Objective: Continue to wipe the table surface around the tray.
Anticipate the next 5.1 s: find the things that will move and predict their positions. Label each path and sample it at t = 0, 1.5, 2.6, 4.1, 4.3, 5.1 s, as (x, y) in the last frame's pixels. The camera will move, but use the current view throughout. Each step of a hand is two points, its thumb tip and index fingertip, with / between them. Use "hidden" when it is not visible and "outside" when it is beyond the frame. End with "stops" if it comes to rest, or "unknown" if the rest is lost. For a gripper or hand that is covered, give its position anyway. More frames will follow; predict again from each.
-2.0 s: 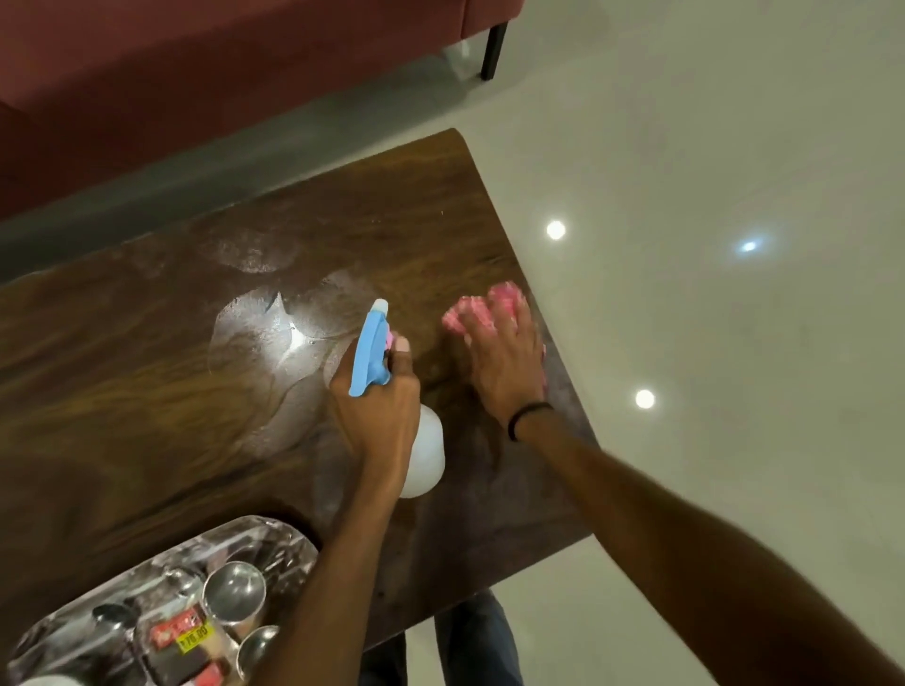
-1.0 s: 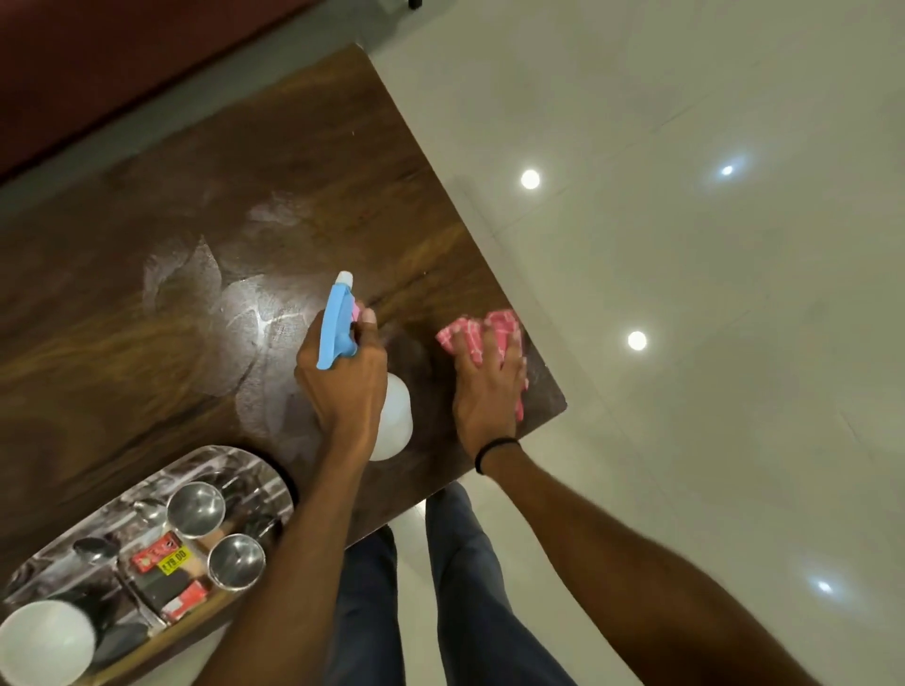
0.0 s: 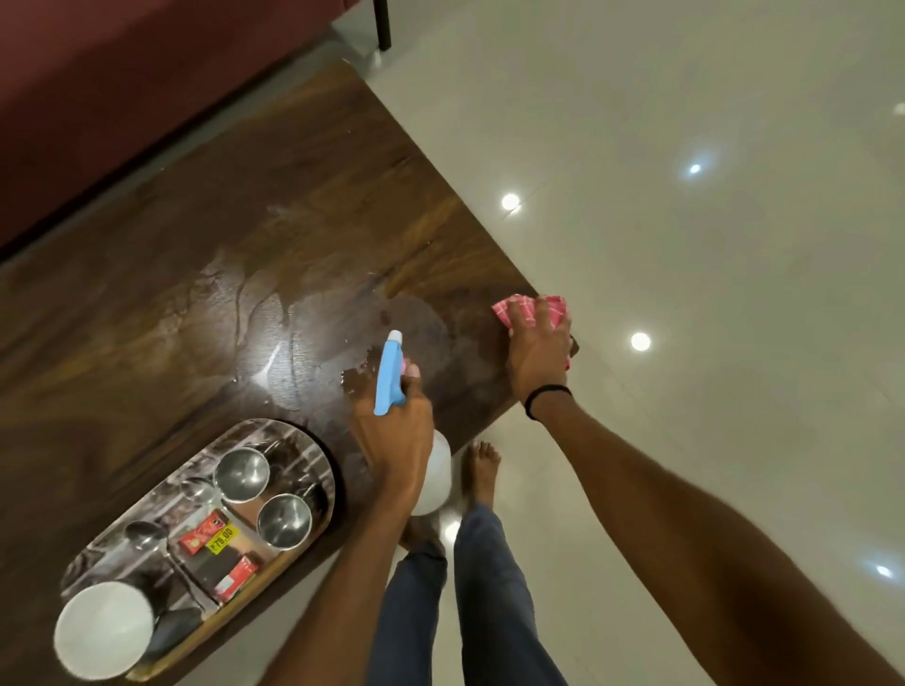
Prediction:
white spray bottle with blue trigger head: (410, 424) (341, 470) (366, 498) (348, 545) (357, 532) (350, 520)
red checked cloth: (534, 318) (304, 285) (436, 387) (407, 373) (411, 443) (471, 361)
left hand: (410, 365)/(407, 382) (306, 420)/(308, 435) (332, 447)/(338, 463) (305, 505)/(302, 510) (312, 493)/(317, 499) (322, 465)/(303, 473)
right hand: (516, 338)/(516, 302) (302, 312)/(260, 297) (444, 413)/(400, 405) (405, 402)/(368, 377) (417, 485)/(374, 473) (480, 392)/(448, 360)

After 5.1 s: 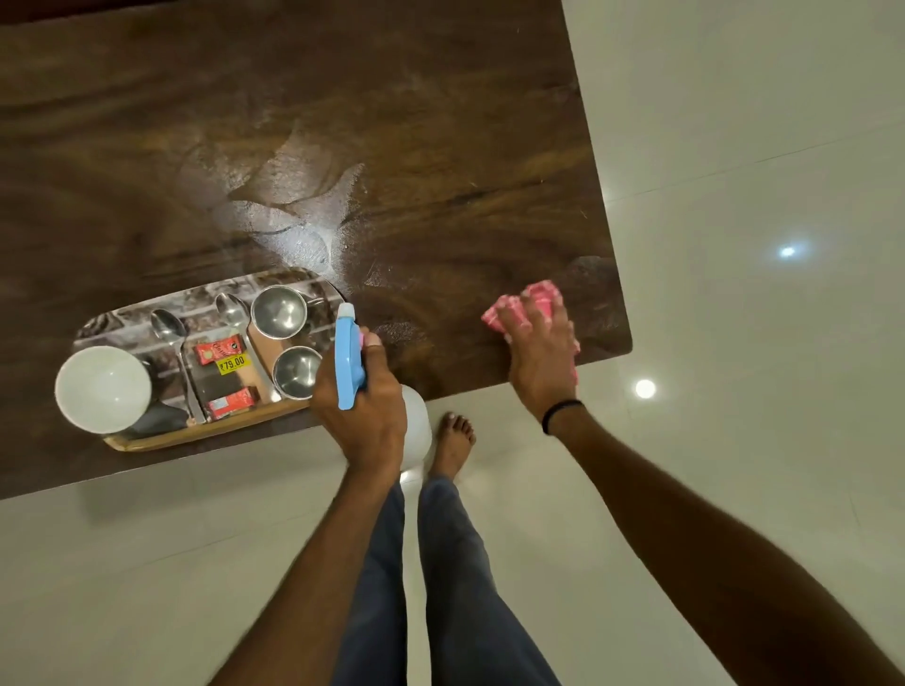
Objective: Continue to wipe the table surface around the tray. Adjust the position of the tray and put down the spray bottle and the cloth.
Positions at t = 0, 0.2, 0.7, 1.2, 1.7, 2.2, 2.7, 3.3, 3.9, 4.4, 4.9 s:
white spray bottle with blue trigger head: (376, 393) (372, 401) (348, 395) (368, 328) (386, 290) (392, 296) (388, 304) stops
red checked cloth: (529, 314) (549, 308) (513, 292) (510, 263) (506, 264) (504, 269) (509, 291) stops
patterned serving tray with bowl, cups and spoons: (212, 361) (212, 361) (212, 361) (212, 361) (212, 361) (212, 361) (212, 361) (204, 358) (127, 252) (137, 235) (129, 232)
left hand: (374, 331)/(364, 325) (371, 340)/(363, 336) (339, 346)/(334, 348) (368, 288)/(356, 276) (399, 256)/(375, 239) (413, 298)/(339, 264) (117, 454)/(96, 448) (67, 390)/(73, 372) outside outside outside
right hand: (523, 346)/(509, 302) (541, 335)/(527, 300) (495, 322)/(491, 282) (490, 288)/(492, 257) (482, 293)/(487, 258) (479, 298)/(492, 270) (360, 376)/(369, 369) (337, 363)/(346, 351) (271, 252)/(281, 244) (281, 240)/(288, 236) (281, 234)/(293, 229)

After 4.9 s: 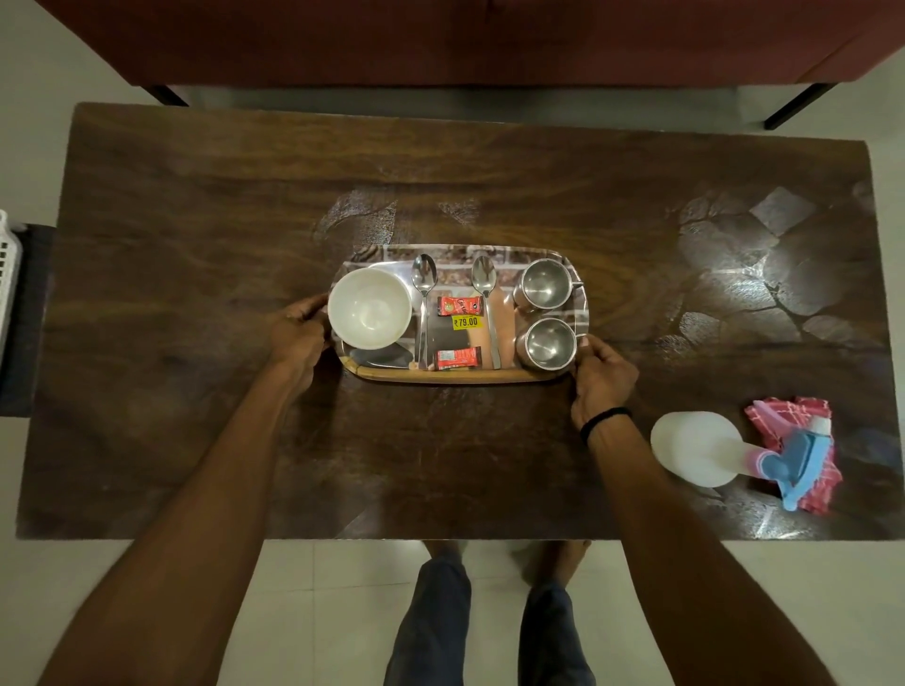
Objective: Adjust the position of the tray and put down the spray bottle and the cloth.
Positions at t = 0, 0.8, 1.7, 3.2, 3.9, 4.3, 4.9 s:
white spray bottle with blue trigger head: (730, 455) (730, 455) (730, 455) (562, 502) outside outside outside
red checked cloth: (800, 450) (800, 450) (800, 450) (648, 415) (16, 438) outside outside
left hand: (331, 310)/(332, 294) (334, 316)/(328, 297) (454, 410)/(432, 379) (597, 478)/(568, 462) outside outside outside
right hand: (580, 342)/(583, 336) (582, 326)/(585, 316) (587, 472)/(582, 445) (643, 444)/(667, 397) outside/(0, 383) outside outside

